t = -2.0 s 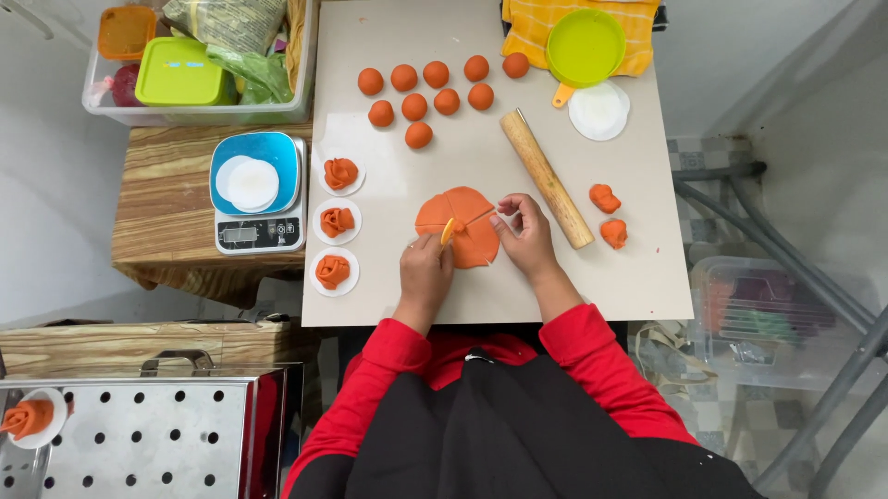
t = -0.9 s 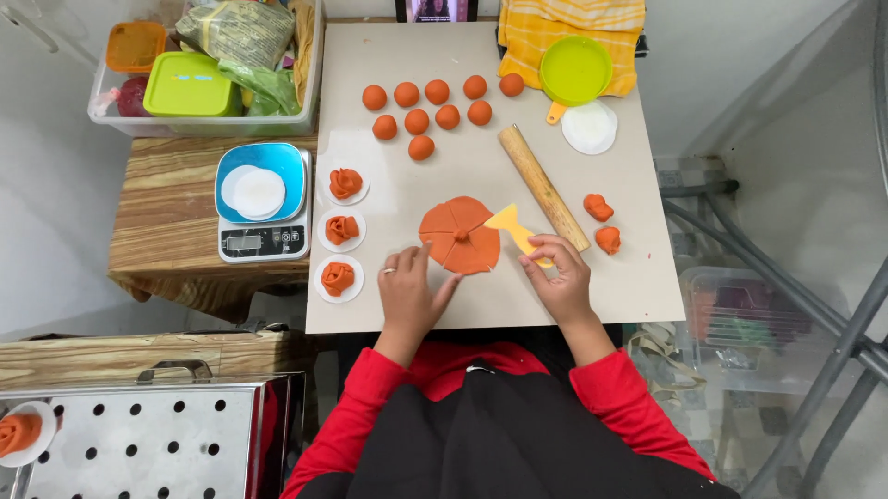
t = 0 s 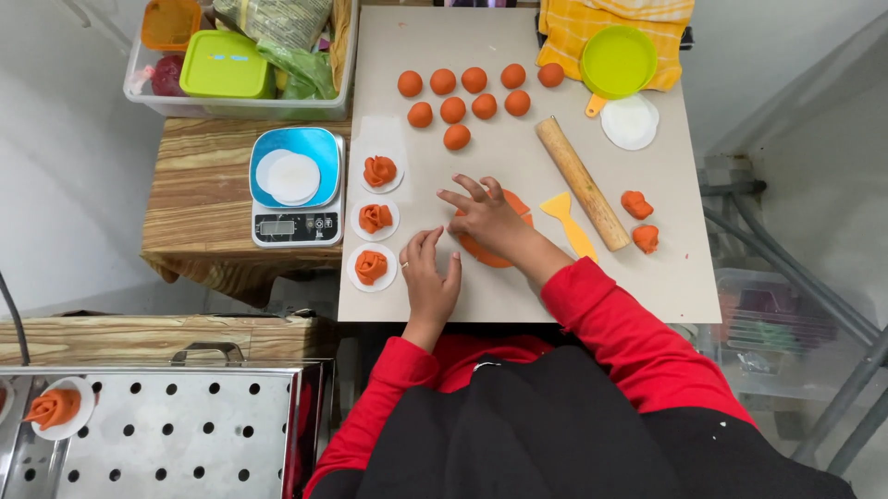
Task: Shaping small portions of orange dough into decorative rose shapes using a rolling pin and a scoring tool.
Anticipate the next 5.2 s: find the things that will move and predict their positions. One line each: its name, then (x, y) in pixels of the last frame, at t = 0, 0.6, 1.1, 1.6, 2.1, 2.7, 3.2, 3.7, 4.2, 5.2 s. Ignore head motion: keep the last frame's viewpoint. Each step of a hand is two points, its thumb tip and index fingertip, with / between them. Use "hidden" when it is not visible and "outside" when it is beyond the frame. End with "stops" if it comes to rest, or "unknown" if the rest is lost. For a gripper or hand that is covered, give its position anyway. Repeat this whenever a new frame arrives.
left hand: (455, 254)/(443, 229) (474, 236)/(469, 234) (482, 239)/(474, 234) (482, 235)/(478, 226) (486, 237)/(482, 231) (491, 237)/(488, 237) (494, 239)/(490, 241) (496, 241)/(492, 244) (490, 239)/(485, 243) (489, 245)/(485, 244)
right hand: (456, 227)/(457, 229) (471, 224)/(477, 221) (475, 218)/(480, 220) (483, 211)/(487, 209) (487, 213)/(490, 206) (494, 209)/(499, 212) (494, 210)/(501, 209) (497, 214)/(502, 209) (499, 211)/(506, 198) (499, 210)/(507, 198)

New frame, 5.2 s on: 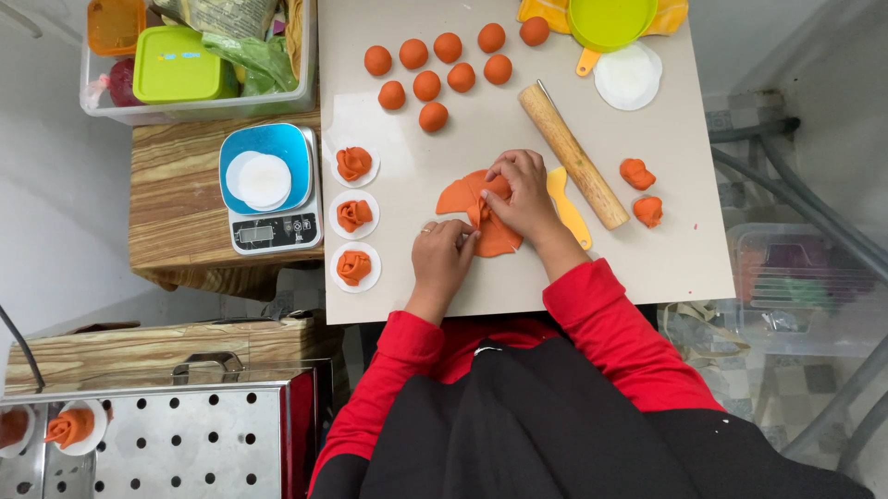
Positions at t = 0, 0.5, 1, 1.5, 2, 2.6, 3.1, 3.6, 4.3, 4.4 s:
left hand: (474, 234)/(469, 234) (480, 234)/(464, 232) (474, 223)/(465, 229) (468, 223)/(464, 228) (468, 225)/(464, 226) (465, 229)/(461, 231) (469, 224)/(465, 215) (501, 208)/(504, 206) (469, 202)/(473, 198) (468, 204)/(472, 199)
right hand: (484, 194)/(490, 181) (482, 197)/(480, 193) (473, 209)/(474, 206) (499, 172)/(494, 176) (519, 207)/(520, 197) (511, 197)/(517, 199) (510, 202)/(512, 186) (513, 228)/(518, 203) (494, 226)/(500, 199) (495, 225)/(499, 200)

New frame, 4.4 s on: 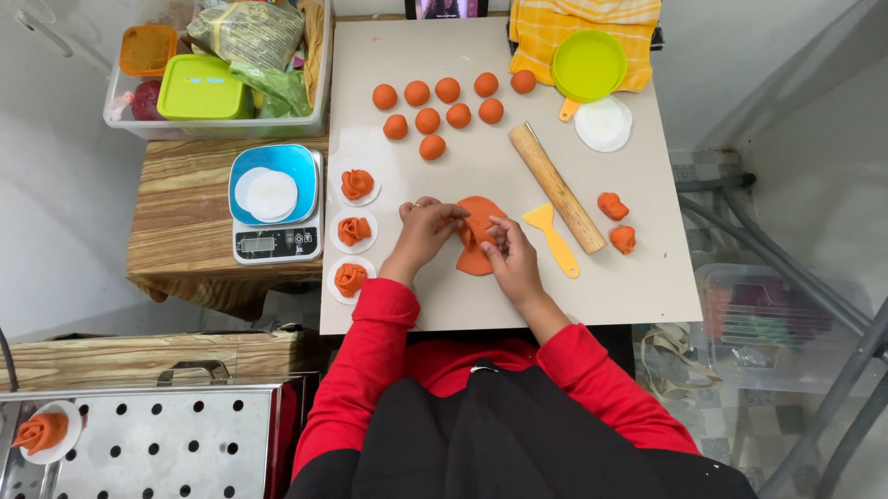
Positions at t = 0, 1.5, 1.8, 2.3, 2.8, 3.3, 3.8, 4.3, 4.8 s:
thin metal rod: (531, 130) (531, 130) (531, 130) (531, 130) (531, 130) (531, 130) (551, 156) (487, 247) (484, 262)
left hand: (461, 223)/(465, 218) (445, 234)/(462, 228) (445, 233)/(458, 229) (440, 228)/(451, 221) (470, 291)/(479, 269) (515, 324)/(502, 275) (501, 304)/(487, 272) (462, 273)/(445, 237) (477, 284)/(461, 241)
right hand: (486, 242)/(490, 219) (478, 255)/(485, 239) (483, 251)/(487, 238) (487, 276)/(491, 266) (513, 254)/(517, 250) (569, 184)/(573, 184) (564, 174)/(569, 175) (509, 259)/(509, 253) (494, 288)/(506, 254)

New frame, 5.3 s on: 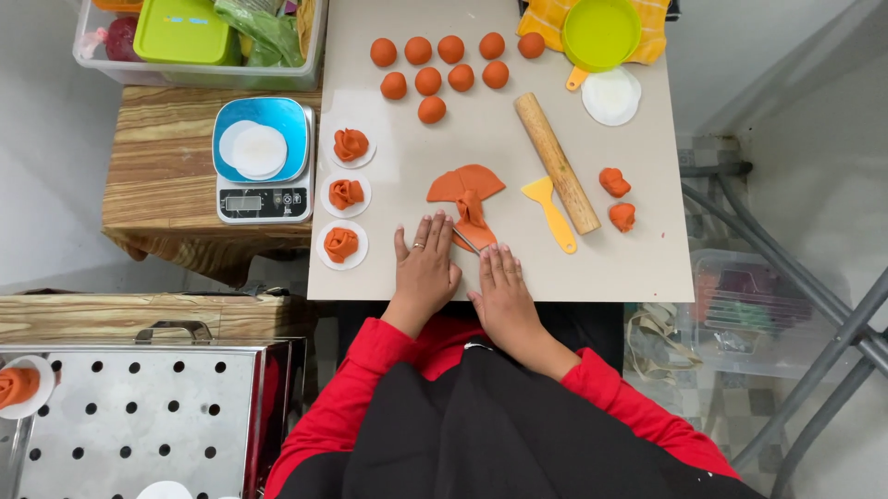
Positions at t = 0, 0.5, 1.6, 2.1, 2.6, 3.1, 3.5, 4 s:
thin metal rod: (468, 243) (460, 255) (537, 192) (537, 173) stops
left hand: (451, 267)/(448, 221) (459, 257)/(450, 218) (461, 255)/(449, 232) (457, 253)/(447, 234) (465, 258)/(448, 227) (451, 218)/(448, 216) (453, 212)/(453, 211) (448, 210)/(450, 206)
right hand: (469, 293)/(484, 255) (460, 301)/(462, 274) (529, 245)/(517, 225) (478, 248)/(482, 240) (477, 235)/(485, 229) (474, 216)/(479, 202) (485, 207)/(479, 206) (488, 199)/(480, 203)

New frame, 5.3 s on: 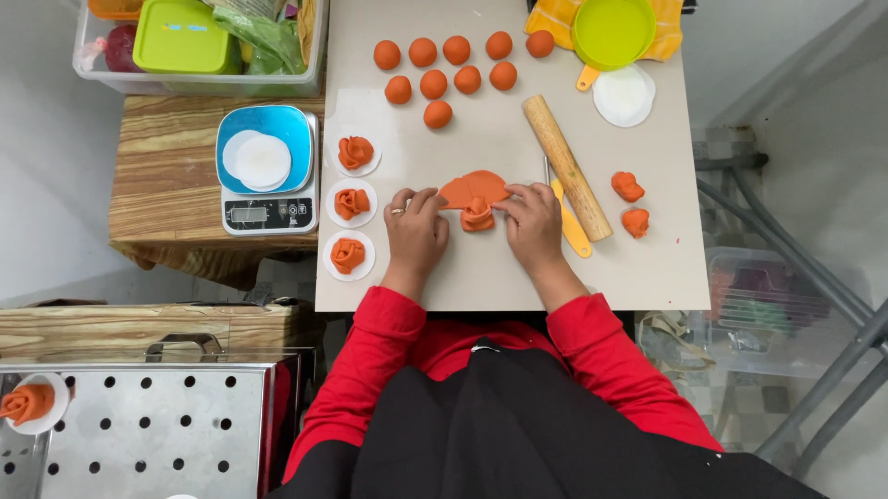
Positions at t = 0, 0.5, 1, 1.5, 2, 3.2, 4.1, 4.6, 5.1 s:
left hand: (432, 218)/(444, 204) (434, 216)/(445, 206) (433, 216)/(443, 205) (440, 210)/(438, 194) (445, 201)/(441, 195) (449, 200)/(452, 190) (473, 181)/(477, 182) (467, 184)/(472, 182) (474, 188)/(477, 184)
right hand: (513, 206)/(497, 207) (513, 205)/(495, 211) (516, 205)/(492, 202) (517, 204)/(495, 200) (520, 204)/(499, 196) (497, 190)/(505, 185) (488, 194)/(504, 194) (485, 198)/(502, 193) (488, 191)/(493, 189)

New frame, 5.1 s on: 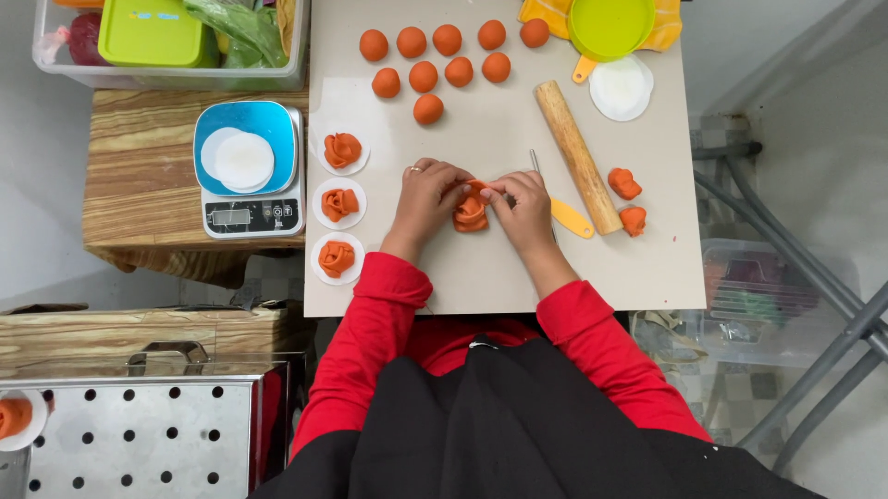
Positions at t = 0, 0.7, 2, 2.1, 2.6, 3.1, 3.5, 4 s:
right hand: (482, 189)/(487, 188) (476, 191)/(479, 186) (484, 192)/(485, 176) (481, 191)/(483, 181) (486, 190)/(490, 186) (484, 201)/(486, 196) (487, 201)/(487, 188) (485, 211)/(486, 205)

